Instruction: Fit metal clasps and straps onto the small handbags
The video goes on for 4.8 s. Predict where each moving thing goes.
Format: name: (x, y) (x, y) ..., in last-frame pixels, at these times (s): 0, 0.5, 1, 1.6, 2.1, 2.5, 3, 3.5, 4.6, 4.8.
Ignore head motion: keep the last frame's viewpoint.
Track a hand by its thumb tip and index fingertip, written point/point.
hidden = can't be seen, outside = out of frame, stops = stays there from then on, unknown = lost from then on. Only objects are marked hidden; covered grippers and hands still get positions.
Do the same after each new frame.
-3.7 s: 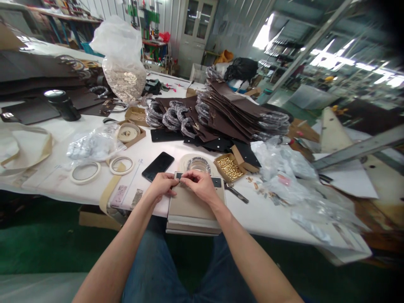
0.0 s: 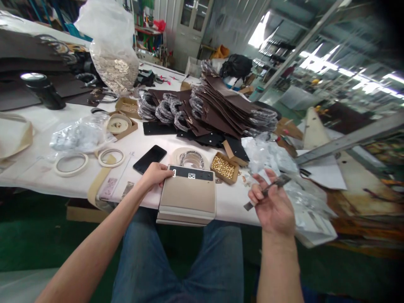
beige handbag panel with black strip and handle: (188, 189) (186, 188) (183, 187) (184, 188) (185, 189) (190, 191) (197, 191) (199, 192) (194, 203) (194, 203)
flat dark metal hand tool: (268, 191) (187, 164) (185, 162) (184, 160) (188, 163) (199, 170) hidden hidden (220, 165) (225, 164)
small silver clasp fitting: (174, 173) (174, 173) hidden hidden (173, 173) (182, 175) (189, 176) hidden (178, 184) (178, 183)
left hand: (175, 173)/(168, 178) (175, 173)/(167, 178) (173, 174)/(166, 177) (173, 175)/(170, 177) (172, 174)/(169, 176) (180, 177)/(176, 177) (188, 177)/(182, 176) (188, 178)/(183, 177) (179, 185)/(176, 188) (179, 185)/(175, 188)
right hand: (271, 184)/(262, 177) (184, 147)/(185, 164) unknown

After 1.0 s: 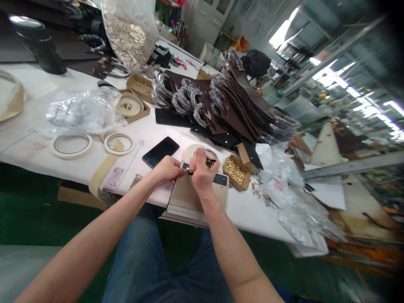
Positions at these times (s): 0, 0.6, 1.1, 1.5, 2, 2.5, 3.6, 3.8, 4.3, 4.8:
beige handbag panel with black strip and handle: (198, 189) (198, 190) (198, 191) (205, 194) (212, 195) (214, 196) (208, 208) (208, 208) (209, 206) (206, 205)
flat dark metal hand tool: (210, 164) (204, 160) (210, 164) (226, 176) hidden hidden (236, 170) (240, 169) (230, 183) (221, 185)
small silver clasp fitting: hidden hidden (188, 172) (197, 175) (205, 177) hidden (194, 185) stops
left hand: (188, 173)/(180, 175) (187, 173)/(184, 176) (186, 172)/(183, 175) (195, 177)/(191, 177) (202, 179)/(198, 177) (202, 179)/(198, 177) (194, 186)/(189, 189) stops

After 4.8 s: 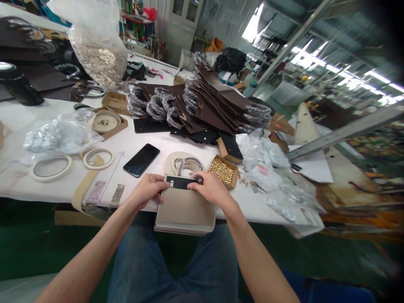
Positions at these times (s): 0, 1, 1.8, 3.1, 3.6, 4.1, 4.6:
beige handbag panel with black strip and handle: (186, 201) (193, 186) (190, 194) stops
flat dark metal hand tool: (201, 180) (205, 164) (198, 162) (189, 164) (182, 162) (189, 175) (183, 173)
small silver clasp fitting: (172, 183) (178, 170) (177, 179) hidden hidden (177, 178) hidden
right hand: (190, 184)/(191, 180) (196, 174)/(200, 170) (191, 135)/(193, 154) (186, 137)/(187, 156) (177, 140)/(182, 158) (186, 156)/(186, 174) (183, 154)/(182, 170)

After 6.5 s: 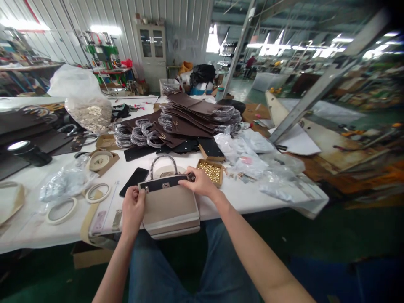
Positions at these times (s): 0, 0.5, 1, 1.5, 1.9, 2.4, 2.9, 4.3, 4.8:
flat dark metal hand tool: (193, 177) (189, 176) (191, 177) (221, 192) (220, 188) stops
small silver clasp fitting: hidden hidden hidden hidden hidden hidden hidden (231, 179) (185, 184)
left hand: (144, 189)/(142, 190) (146, 186)/(145, 189) (165, 183)/(166, 176) (183, 185)/(178, 181) (183, 185)/(178, 181) (183, 185)/(178, 181) stops
right hand: (179, 182)/(184, 179) (180, 181)/(185, 178) (178, 181)/(188, 175) (195, 192)/(205, 189) (199, 193)/(206, 185) (207, 192)/(207, 186) (223, 186)/(220, 183) (230, 182)/(229, 178) (186, 185)/(178, 180)

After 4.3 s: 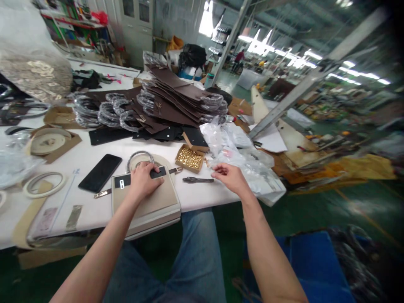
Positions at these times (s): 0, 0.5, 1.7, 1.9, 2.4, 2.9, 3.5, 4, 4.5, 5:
beige handbag panel with black strip and handle: (145, 194) (146, 193) (148, 195) (151, 196) (151, 196) (155, 199) stops
small silver clasp fitting: (122, 183) (122, 184) (129, 182) (130, 182) hidden hidden (134, 187) stops
small silver clasp fitting: (213, 171) (163, 175) hidden hidden hidden hidden hidden hidden hidden (173, 182)
right hand: (211, 174)/(210, 170) (165, 176)/(156, 171) (167, 176)/(164, 172) (171, 176)/(167, 175) (177, 173)/(174, 171) (185, 174)/(182, 168) (172, 185)/(171, 180) (173, 185)/(170, 181) (174, 185)/(170, 182) (175, 182)/(172, 177)

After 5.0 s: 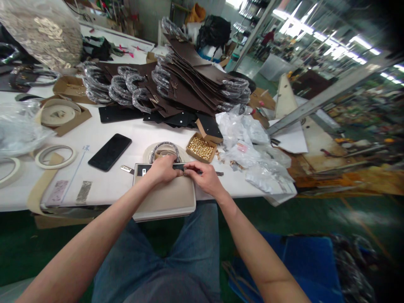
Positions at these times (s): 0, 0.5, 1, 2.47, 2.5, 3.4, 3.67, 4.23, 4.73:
flat dark metal hand tool: (211, 173) (211, 173) (211, 173) (211, 173) (211, 173) (222, 174) (198, 164) (189, 162) (195, 165)
left hand: (181, 171)/(176, 166) (181, 173)/(176, 167) (189, 176)/(176, 166) (184, 168)/(176, 165) (184, 168)/(176, 165) (182, 171)/(176, 167) (182, 171)/(176, 167) stops
right hand: (186, 171)/(184, 165) (186, 170)/(184, 169) (189, 171)/(186, 171) (190, 166)/(188, 161) (194, 166)/(191, 161) (231, 155)/(222, 169) (195, 146)/(196, 161) (188, 141)/(189, 160) (197, 140)/(197, 161)

